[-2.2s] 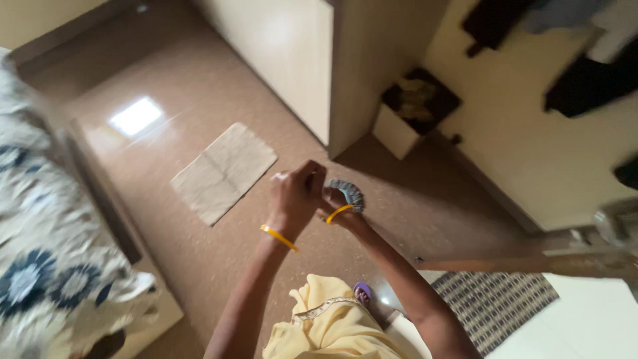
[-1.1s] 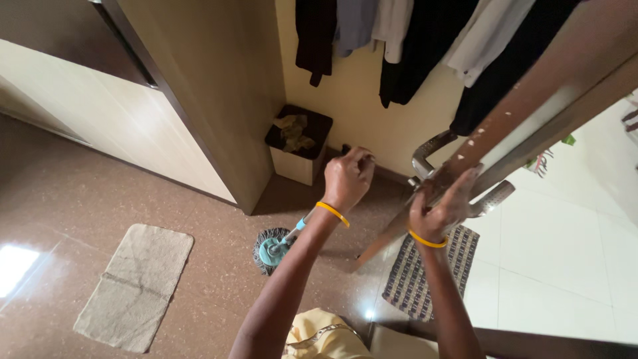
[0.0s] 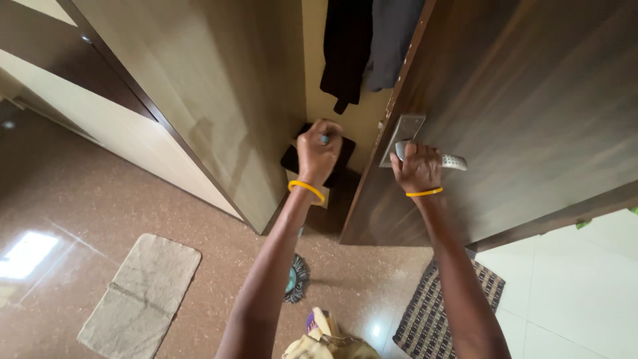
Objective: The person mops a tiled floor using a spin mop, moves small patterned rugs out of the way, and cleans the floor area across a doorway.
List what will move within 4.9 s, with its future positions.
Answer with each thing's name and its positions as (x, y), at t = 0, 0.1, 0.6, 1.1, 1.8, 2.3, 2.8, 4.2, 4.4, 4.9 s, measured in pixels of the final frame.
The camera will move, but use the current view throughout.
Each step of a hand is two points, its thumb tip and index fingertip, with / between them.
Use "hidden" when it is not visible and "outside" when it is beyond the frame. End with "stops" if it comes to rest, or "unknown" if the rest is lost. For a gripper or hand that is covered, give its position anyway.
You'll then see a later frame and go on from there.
spin mop with steel pole and turquoise head: (299, 235) (303, 272) (315, 305) (332, 289) outside outside outside outside outside outside
dark wooden door with metal lever handle: (498, 135) (497, 136) (515, 156) (486, 142) (468, 225) (489, 349) outside stops
left hand: (335, 135)/(339, 128) (345, 140)/(348, 133) (375, 167)/(375, 159) (373, 200)/(372, 193) (333, 302)/(333, 297) outside outside outside outside outside
right hand: (392, 154)/(408, 149) (389, 153)/(405, 149) (393, 154)/(407, 152) (383, 160)/(387, 151) (375, 182)/(387, 179) (369, 253)/(368, 247) outside outside outside outside

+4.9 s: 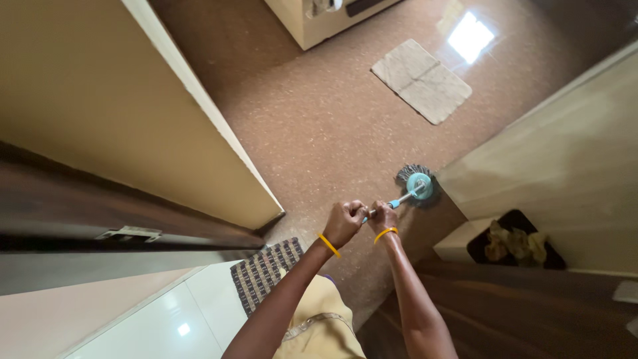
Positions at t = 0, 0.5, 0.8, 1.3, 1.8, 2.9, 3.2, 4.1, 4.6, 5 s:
spin mop with steel pole and turquoise head: (395, 203) (377, 205) (323, 182) (342, 158) (404, 143) (328, 130) (315, 113) (335, 84) (315, 95) (305, 124)
left hand: (365, 208)/(367, 215) (347, 203)/(350, 207) (298, 191)/(301, 196) (330, 188)/(334, 192) (406, 171)/(404, 174) (314, 153)/(314, 157) (308, 155)/(310, 151) (307, 135)/(308, 137) (289, 149)/(288, 153) (286, 145)/(289, 151)
right hand: (365, 206)/(373, 208) (348, 206)/(355, 211) (306, 193)/(312, 196) (329, 183)/(333, 180) (391, 162)/(389, 159) (316, 153)/(317, 151) (312, 148)/(311, 133) (320, 128)/(318, 133) (301, 133)/(298, 136) (282, 169)/(280, 173)

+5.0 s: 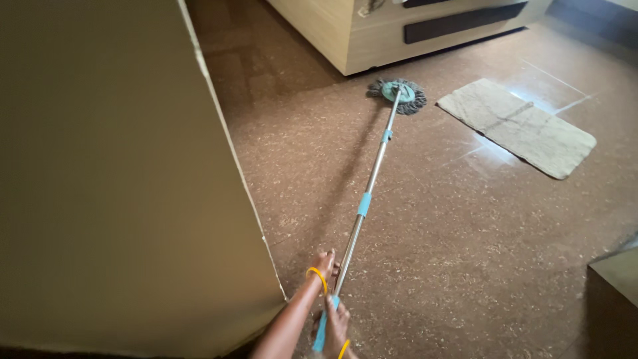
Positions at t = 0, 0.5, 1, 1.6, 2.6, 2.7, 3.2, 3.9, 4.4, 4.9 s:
spin mop with steel pole and turquoise head: (367, 197) (400, 160) (357, 206) (370, 221) (339, 185) (340, 162) (357, 190) (324, 140) (323, 176) (306, 159)
left hand: (333, 243)/(338, 255) (341, 259)/(334, 258) (334, 248)/(322, 244) (356, 258)/(353, 259) (349, 248)/(346, 254) (345, 245)/(347, 256) (323, 315)/(327, 288) (325, 332)/(324, 285) (327, 330)/(328, 283) (330, 319)/(328, 282)
right hand: (331, 290)/(326, 299) (381, 217)/(376, 231) (337, 304)/(331, 314) (362, 328)/(358, 339) (342, 274)/(346, 286) (347, 239)/(351, 250) (387, 297)/(387, 285) (327, 217)/(330, 222) (339, 270)/(343, 270) (319, 248)/(323, 245)

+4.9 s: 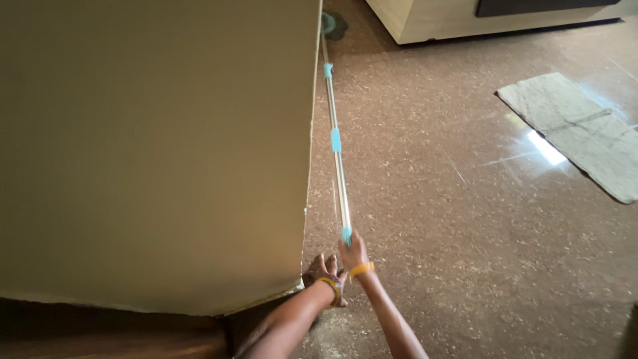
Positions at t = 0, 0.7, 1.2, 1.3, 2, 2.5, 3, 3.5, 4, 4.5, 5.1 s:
spin mop with steel pole and turquoise head: (336, 140) (310, 122) (341, 207) (344, 213) (325, 191) (390, 224) (446, 195) (439, 234) (477, 166) (436, 226) (452, 187)
left hand: (345, 310)/(347, 271) (343, 307)/(344, 267) (351, 253)/(332, 232) (358, 252)/(339, 226) (373, 277)/(362, 246) (434, 317)/(403, 283) (442, 301)/(421, 267) (408, 308)/(400, 296) (395, 299)/(387, 286) (390, 292)/(387, 280) (378, 285)/(374, 274)
right hand: (340, 237)/(345, 235) (329, 209)/(334, 210) (371, 322)/(378, 308) (370, 329)/(378, 312) (364, 300)/(370, 287) outside (427, 286)/(420, 282) (389, 339)/(396, 330) (440, 244)/(441, 252) (378, 321)/(381, 315) (408, 271)/(409, 274)

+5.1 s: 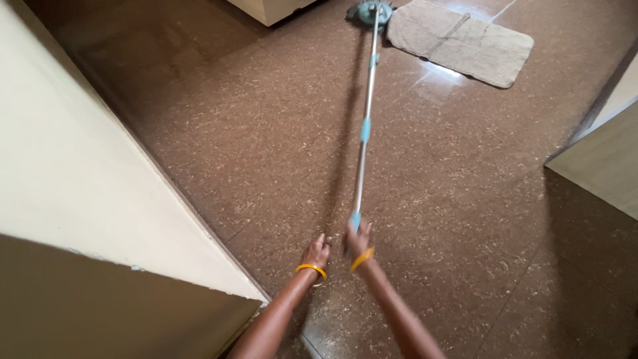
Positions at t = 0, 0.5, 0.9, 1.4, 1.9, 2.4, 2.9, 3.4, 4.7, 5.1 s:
spin mop with steel pole and turquoise head: (366, 129) (346, 132) (357, 115) (347, 169) (349, 130) (333, 189) (348, 222) (423, 246) (536, 151) (508, 170)
left hand: (330, 242)/(325, 234) (331, 238)/(322, 230) (328, 238)/(321, 231) (331, 238)/(317, 223) (320, 233)/(312, 224) (326, 250)/(314, 224) (326, 305)/(321, 275) (374, 304)/(380, 274) (382, 287)/(375, 249) (363, 302)/(364, 260)
right hand: (350, 219)/(352, 221) (333, 222)/(333, 222) (345, 201)/(346, 208) (326, 273)/(329, 274) (334, 217)/(333, 224) (339, 227)/(329, 242) (334, 245)/(332, 251) (401, 253)/(400, 259) (484, 213)/(476, 222) (457, 238)/(444, 249)

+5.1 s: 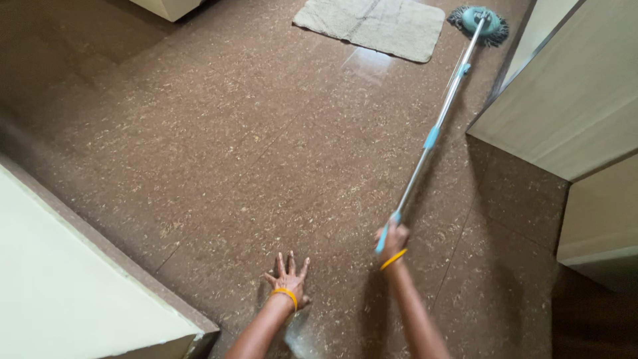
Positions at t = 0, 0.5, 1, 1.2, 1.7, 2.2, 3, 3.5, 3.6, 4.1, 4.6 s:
spin mop with steel pole and turquoise head: (432, 138) (397, 155) (429, 119) (417, 116) (422, 97) (369, 104) hidden hidden hidden hidden hidden
left hand: (310, 304)/(306, 259) (289, 281)/(285, 263) (295, 276)/(290, 255) (306, 253)/(298, 235) (324, 226)/(318, 202) (265, 276)/(259, 238) unknown
right hand: (394, 216)/(384, 230) (355, 232)/(345, 248) (395, 181)/(391, 195) (386, 186)/(380, 197) (377, 185)/(364, 204) (264, 265)/(238, 286) unknown

